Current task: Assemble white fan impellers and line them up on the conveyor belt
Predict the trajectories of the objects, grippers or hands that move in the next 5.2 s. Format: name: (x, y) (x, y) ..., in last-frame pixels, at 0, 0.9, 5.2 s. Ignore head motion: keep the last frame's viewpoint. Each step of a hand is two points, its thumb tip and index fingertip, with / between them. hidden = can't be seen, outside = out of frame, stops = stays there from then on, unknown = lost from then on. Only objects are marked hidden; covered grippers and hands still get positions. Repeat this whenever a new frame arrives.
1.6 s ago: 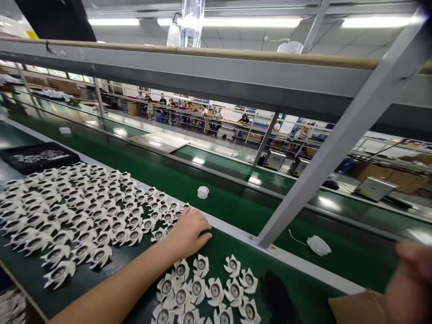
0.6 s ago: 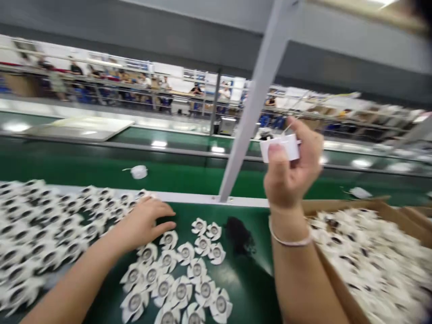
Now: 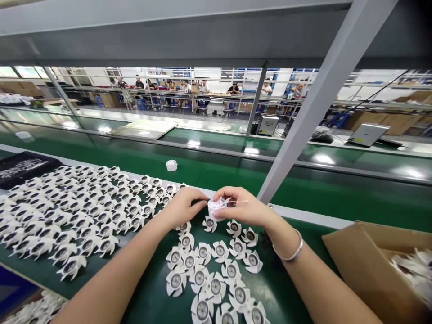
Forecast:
white round fan housing with wire: (217, 208) (207, 222) (177, 153)
white round fan housing with wire: hidden outside (324, 197)
left hand: (209, 203)/(212, 204) (206, 217)/(204, 219) unknown
right hand: (215, 216)/(214, 205) (210, 236)/(209, 229) (303, 178)/(312, 173)

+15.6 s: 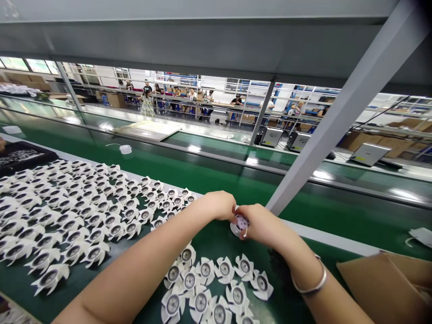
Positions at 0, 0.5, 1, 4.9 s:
white round fan housing with wire: (240, 224) (246, 228) (258, 177) (154, 154)
left hand: (238, 224)/(233, 217) (235, 221)/(226, 212) (243, 210)/(244, 206) unknown
right hand: (245, 237)/(237, 221) (243, 237)/(235, 222) (250, 203)/(240, 181) unknown

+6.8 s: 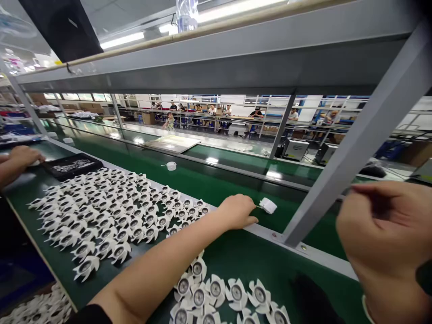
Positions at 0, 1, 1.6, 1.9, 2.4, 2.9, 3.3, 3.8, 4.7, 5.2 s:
white round fan housing with wire: (268, 205) hidden (263, 242) (257, 246) (240, 261) (241, 262) (243, 264) (239, 262) (246, 191) (246, 191)
white round fan housing with wire: hidden (410, 271) (410, 271) (410, 271) (410, 271) (410, 271) (410, 271) (410, 271) (410, 271) (339, 256)
white fan impeller: (236, 293) (236, 293) (242, 271) (241, 261) (240, 268) hidden hidden hidden hidden hidden
left hand: (260, 222)/(256, 212) (266, 275)/(253, 252) (247, 282)/(240, 248) (240, 258)/(235, 226) (236, 257)/(234, 229) (233, 264)/(235, 235) (235, 268)/(232, 242) (233, 262)/(239, 243) (216, 282)/(231, 257) (218, 292)/(236, 264)
right hand: (330, 202)/(319, 187) (254, 222)/(252, 223) (258, 240)/(264, 238) (264, 255)/(256, 242) (251, 273)/(240, 263) (252, 273)/(239, 266) (253, 271)/(238, 265) (253, 278)/(238, 266) (328, 215)/(322, 225) (294, 226)/(287, 215)

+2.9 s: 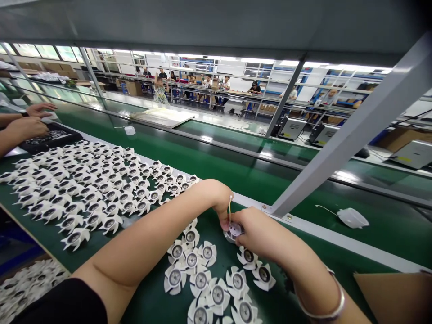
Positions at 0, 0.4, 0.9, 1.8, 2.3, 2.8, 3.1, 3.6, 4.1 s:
white round fan housing with wire: (234, 231) (236, 232) (232, 231) (243, 164) stops
white round fan housing with wire: (352, 218) (352, 218) (352, 218) (352, 218) (312, 215) (274, 212) (253, 210) (240, 214) (239, 203)
white fan impeller: (208, 253) (208, 253) (208, 253) (208, 253) (210, 253) (241, 219) (240, 223) (237, 220) hidden
left hand: (225, 232)/(228, 207) (226, 235)/(225, 213) (225, 231)/(230, 214) (209, 248)/(223, 226) (210, 256)/(227, 232) (244, 215)/(236, 198) (234, 205)/(227, 187) (239, 215)/(228, 204) (233, 207)/(234, 202)
right hand: (242, 239)/(230, 234) (243, 237)/(229, 233) (242, 243)/(229, 234) (319, 189)/(311, 197) (283, 199)/(278, 189) unknown

